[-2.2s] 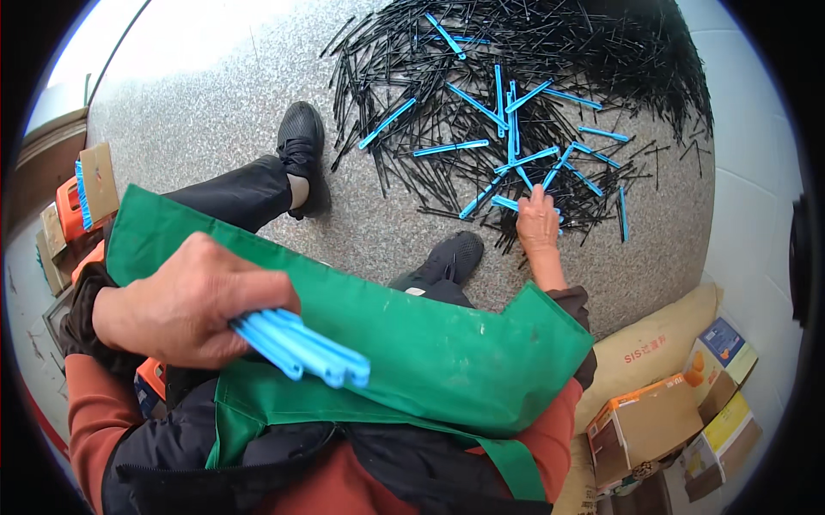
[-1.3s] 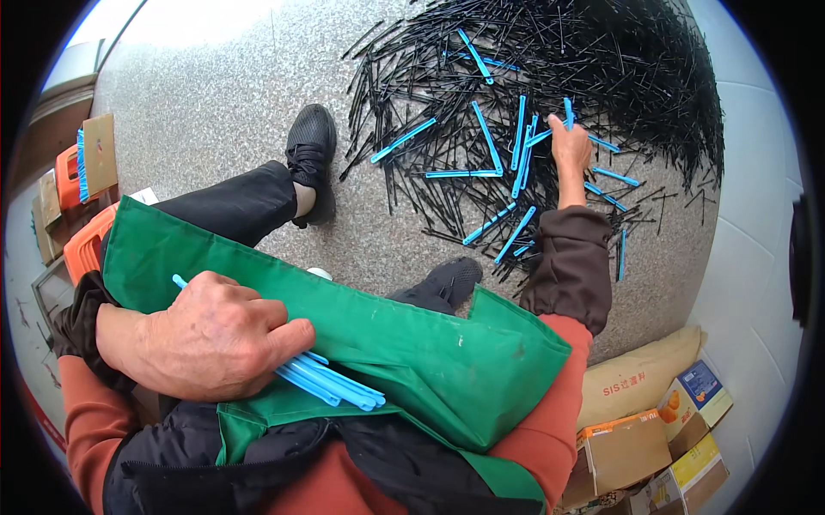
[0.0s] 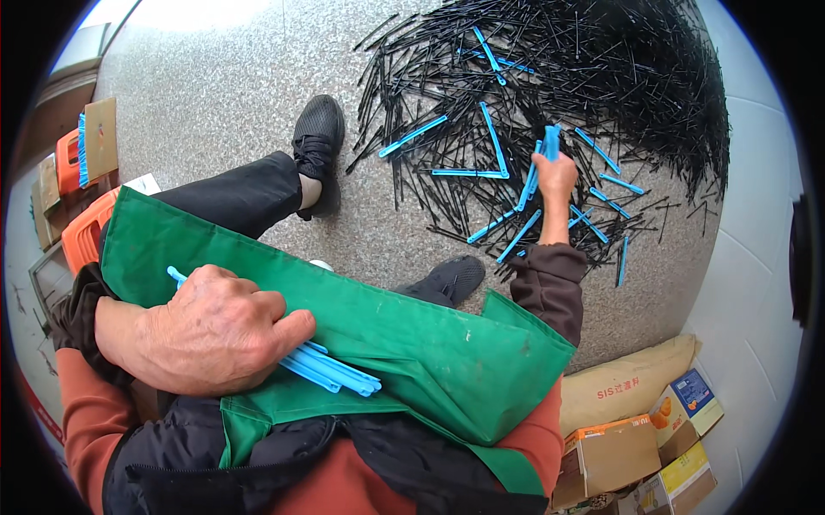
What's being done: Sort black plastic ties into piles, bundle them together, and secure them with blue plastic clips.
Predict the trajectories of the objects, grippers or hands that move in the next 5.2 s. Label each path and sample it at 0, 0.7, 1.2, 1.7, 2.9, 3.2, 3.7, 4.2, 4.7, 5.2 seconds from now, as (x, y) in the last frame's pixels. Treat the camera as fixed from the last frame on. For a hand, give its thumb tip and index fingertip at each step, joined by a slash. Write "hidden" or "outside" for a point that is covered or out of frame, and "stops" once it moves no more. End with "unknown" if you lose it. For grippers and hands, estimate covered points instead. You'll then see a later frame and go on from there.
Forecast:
bundle of blue plastic clips: (299, 358) (297, 358) (296, 352) (301, 342) (312, 344) (314, 341) (324, 344) (321, 357) (291, 363) (289, 364)
handful of blue plastic clips: (550, 145) (529, 157) (602, 154) (618, 165) (628, 200) (613, 188) (625, 252) (582, 229) (583, 260) (535, 247)
left hand: (272, 347)/(275, 330) (271, 346)/(271, 331) (267, 343)/(269, 325) (264, 339)/(277, 318) (279, 342)/(296, 321) (281, 343)/(297, 320) (290, 344)/(310, 323) (289, 353)/(308, 335) (268, 357)/(276, 341) (268, 357)/(272, 339)
right hand: (534, 155)/(544, 161) (519, 164)/(531, 178) (593, 164)/(595, 165) (615, 176)/(622, 177) (613, 199)/(614, 207) (613, 181)/(615, 176) (620, 260)/(628, 260) (584, 229)/(585, 216) (572, 260)/(578, 264) (539, 243)/(535, 237)

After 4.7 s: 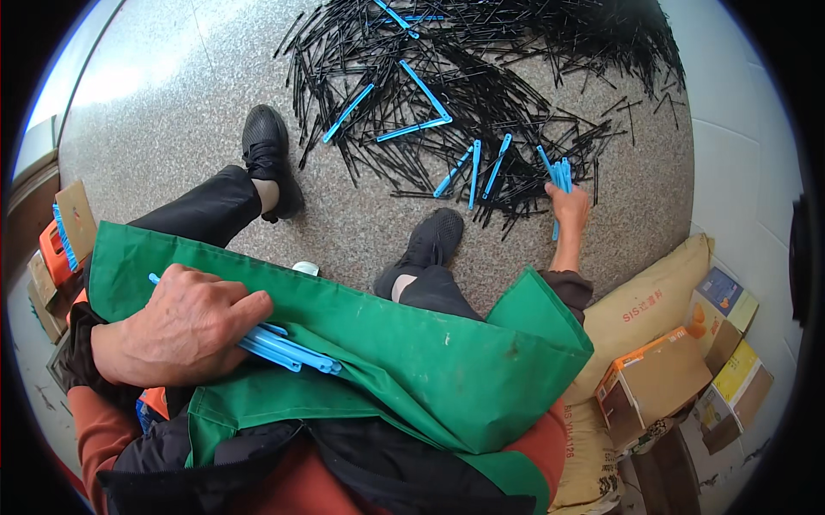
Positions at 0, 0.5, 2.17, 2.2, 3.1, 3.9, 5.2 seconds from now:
bundle of blue plastic clips: (263, 340) (261, 342) (269, 339) (269, 339) (254, 305) (318, 101) (495, 118)
handful of blue plastic clips: (561, 184) (506, 184) (487, 171) (485, 171) (487, 170) (622, 211) (572, 156)
left hand: (242, 340)/(240, 317) (243, 341)/(237, 318) (245, 333)/(243, 318) (245, 333)/(243, 318) (242, 314)/(228, 296) (380, 88)/(426, 96) (526, 46)/(588, 81)
right hand: (549, 187)/(558, 190) (509, 180)/(502, 174) (480, 175)/(493, 176) (479, 178)/(492, 178) (483, 184)/(493, 186) (602, 201)/(595, 172) (512, 127)/(532, 96)

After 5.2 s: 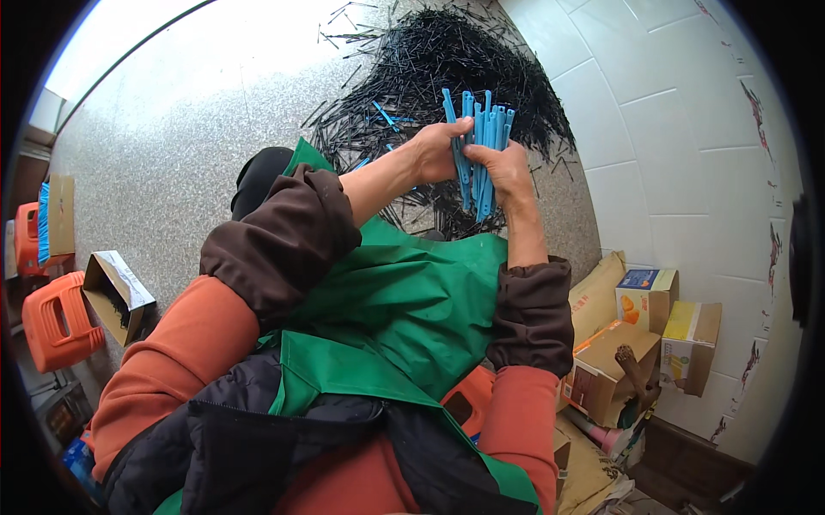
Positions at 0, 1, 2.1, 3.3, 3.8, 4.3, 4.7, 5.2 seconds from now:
bundle of blue plastic clips: (459, 148) (420, 125) (367, 116) (363, 104) (323, 176) (334, 88) (325, 81) (320, 73)
handful of blue plastic clips: (490, 154) (446, 159) (457, 90) (432, 145) (406, 211) (401, 206) (400, 188) (406, 161)
left hand: (471, 118)/(493, 130) (451, 119)/(451, 136) (382, 126)/(388, 135) (389, 83)/(398, 93) (332, 150)/(340, 164) (337, 39)/(359, 44) (320, 35)/(348, 27) (317, 30)/(339, 28)
right hand: (468, 145)/(473, 137) (430, 142)/(423, 135) (434, 81)/(436, 82) (414, 128)/(427, 124) (404, 223)/(408, 219) (396, 203)/(393, 199) (397, 191)/(399, 184) (401, 167)/(407, 164)

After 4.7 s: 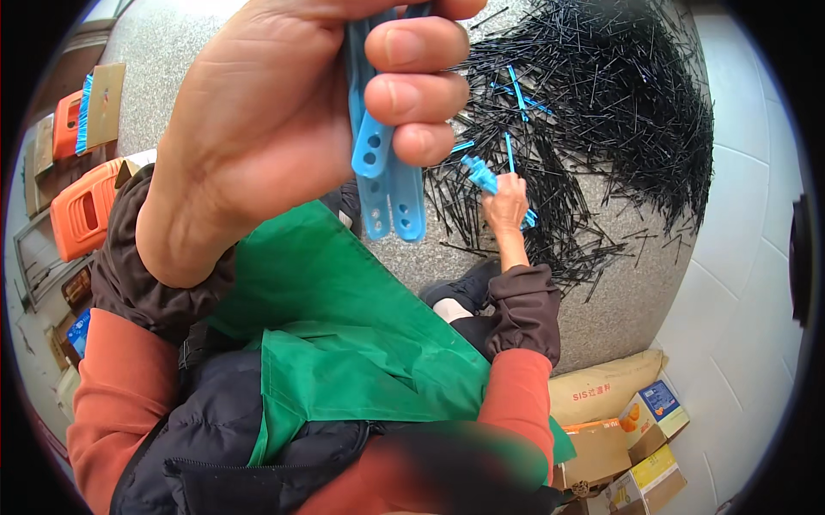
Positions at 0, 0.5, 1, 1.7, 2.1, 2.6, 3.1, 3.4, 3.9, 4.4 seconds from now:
bundle of blue plastic clips: (383, 116) (359, 109) (375, 64) (458, 74) (503, 106) (500, 124) (290, 105) (269, 45) (260, 112) (276, 69)
handful of blue plastic clips: (496, 189) (519, 158) (534, 108) (583, 149) (523, 143) (500, 124) (290, 105) (269, 45) (260, 112) (276, 69)
left hand: outside outside outside/(467, 36) (537, 62)/(516, 68) (569, 126)/(550, 128) (537, 64)/(530, 75) outside outside outside outside
right hand: (492, 190)/(498, 184) (510, 162)/(519, 161) (528, 107)/(533, 108) (568, 134)/(565, 133) (509, 125)/(523, 130) (528, 153)/(553, 122) (528, 133)/(529, 134) (530, 106)/(529, 102) (560, 124)/(566, 131) (533, 119)/(537, 117)

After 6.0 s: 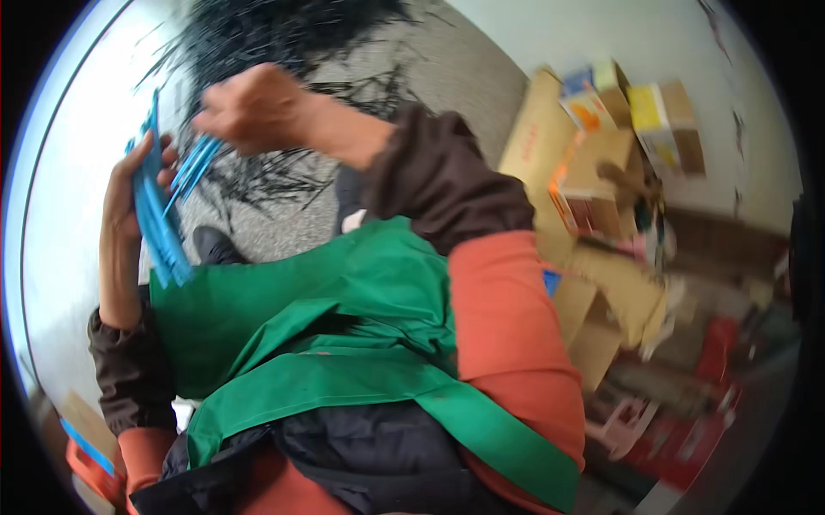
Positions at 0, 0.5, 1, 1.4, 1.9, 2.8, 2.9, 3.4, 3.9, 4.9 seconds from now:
bundle of blue plastic clips: (155, 206) (238, 255) (272, 270) (182, 143) (251, 177) (601, 348) (593, 342) (570, 336) (572, 337) hidden
handful of blue plastic clips: (155, 206) (238, 255) (272, 270) (182, 143) (251, 177) (601, 348) (593, 342) (570, 336) (572, 337) hidden
left hand: (151, 136)/(169, 140) (246, 201)/(269, 180) (288, 213)/(303, 188) (188, 110)/(184, 95) (267, 150)/(261, 107) (258, 160)/(261, 127) (251, 158)/(252, 131) (249, 181)/(248, 163) (218, 177)/(220, 152) (217, 231)/(213, 219)
right hand: (222, 124)/(222, 122) (250, 127)/(243, 108) (274, 101)/(234, 125) (312, 149)/(272, 153) (287, 229)/(242, 170) (584, 359)/(586, 359) (574, 356)/(576, 356) (553, 348)/(558, 342) (618, 321)/(625, 316) (247, 176)/(228, 164)

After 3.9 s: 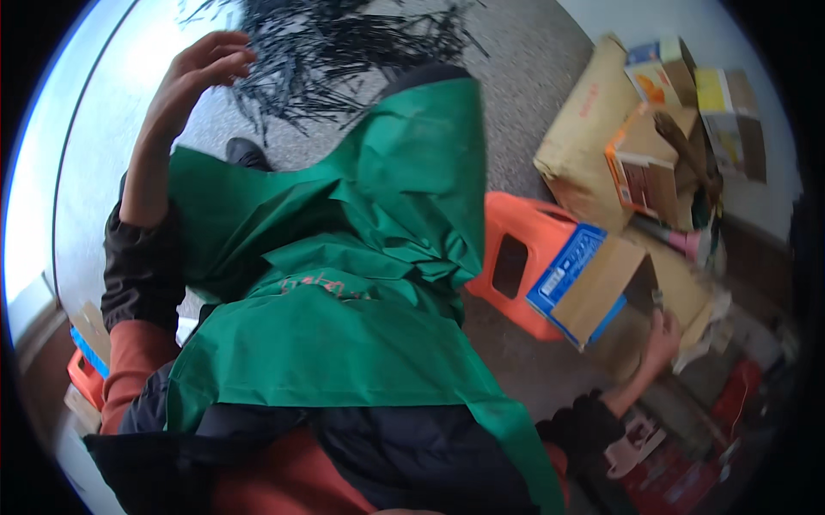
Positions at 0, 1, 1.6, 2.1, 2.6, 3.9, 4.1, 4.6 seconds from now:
small bunch of black plastic ties: hidden hidden (327, 90) (330, 140) (338, 138) (352, 135) (372, 141) (373, 109)
left hand: (239, 56)/(248, 41) (250, 141)/(248, 130) (272, 167)/(272, 160) (267, 163)/(268, 154) (270, 193)/(270, 182) (277, 183)/(277, 174) (270, 186)/(268, 177) (271, 185)/(270, 177)
right hand: (659, 313)/(667, 311) (289, 94)/(272, 82) (327, 101)/(332, 97) (335, 147)/(340, 145) (333, 146)/(342, 144) (351, 143)/(358, 139) (372, 145)/(375, 136) (373, 109)/(369, 89)

